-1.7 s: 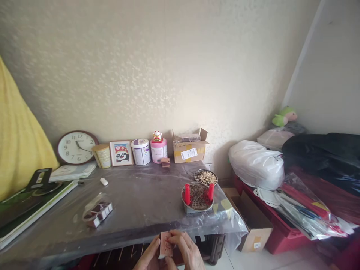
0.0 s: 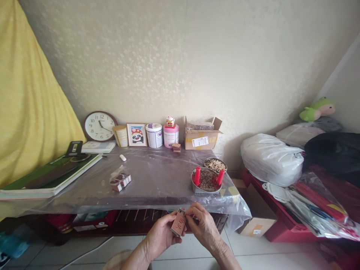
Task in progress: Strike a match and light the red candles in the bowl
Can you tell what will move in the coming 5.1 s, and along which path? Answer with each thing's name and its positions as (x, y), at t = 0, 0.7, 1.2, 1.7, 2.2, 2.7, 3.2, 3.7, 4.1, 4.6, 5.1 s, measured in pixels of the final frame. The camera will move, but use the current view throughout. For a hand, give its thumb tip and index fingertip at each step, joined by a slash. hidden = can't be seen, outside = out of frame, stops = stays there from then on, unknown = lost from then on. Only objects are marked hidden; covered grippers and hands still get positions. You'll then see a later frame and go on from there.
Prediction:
small brown matchbox: (178, 223) (177, 234) (178, 235) (177, 226) (178, 224) (178, 215) (175, 212) (179, 206) stops
left hand: (176, 216)/(184, 216) (179, 223)/(185, 230) (178, 225)/(188, 216) (175, 217)/(184, 211) (179, 214)/(184, 210) (176, 207)/(182, 202) (173, 203)/(175, 205) (177, 205)/(182, 200) (178, 206)/(182, 200) (179, 207)/(180, 202) (181, 209)/(181, 203)
right hand: (189, 215)/(185, 218) (189, 227)/(186, 232) (189, 230)/(188, 231) (192, 221)/(187, 221) (186, 213)/(185, 218) (188, 209)/(187, 205) (175, 223)/(178, 205) (184, 212)/(185, 202) (192, 206)/(191, 199) (195, 205)/(193, 200) (193, 209)/(190, 205)

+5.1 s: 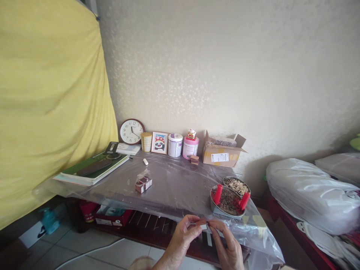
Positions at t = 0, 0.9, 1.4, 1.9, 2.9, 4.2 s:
wooden matchstick: (208, 222) (207, 223) (207, 222) (207, 222) (218, 209) (221, 212)
left hand: (200, 227)/(199, 221) (200, 226)/(201, 221) (200, 226)/(200, 222) (199, 225)/(200, 221) (195, 218)/(198, 218) (196, 217)/(198, 218)
right hand: (212, 230)/(209, 225) (214, 230)/(210, 225) (214, 230)/(210, 225) (213, 230)/(211, 226) (225, 218)/(222, 216) (229, 218)/(226, 219)

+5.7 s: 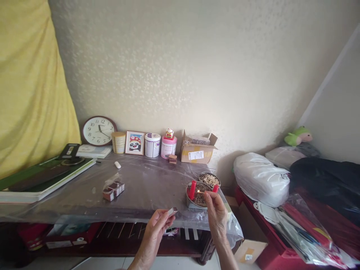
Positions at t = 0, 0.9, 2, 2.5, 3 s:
wooden matchstick: (201, 192) (198, 182) (198, 182) (197, 182) (201, 181)
right hand: (206, 195)/(205, 197) (202, 185)/(203, 185) (202, 185)/(202, 185) (201, 185)/(201, 186) (205, 185)/(206, 185)

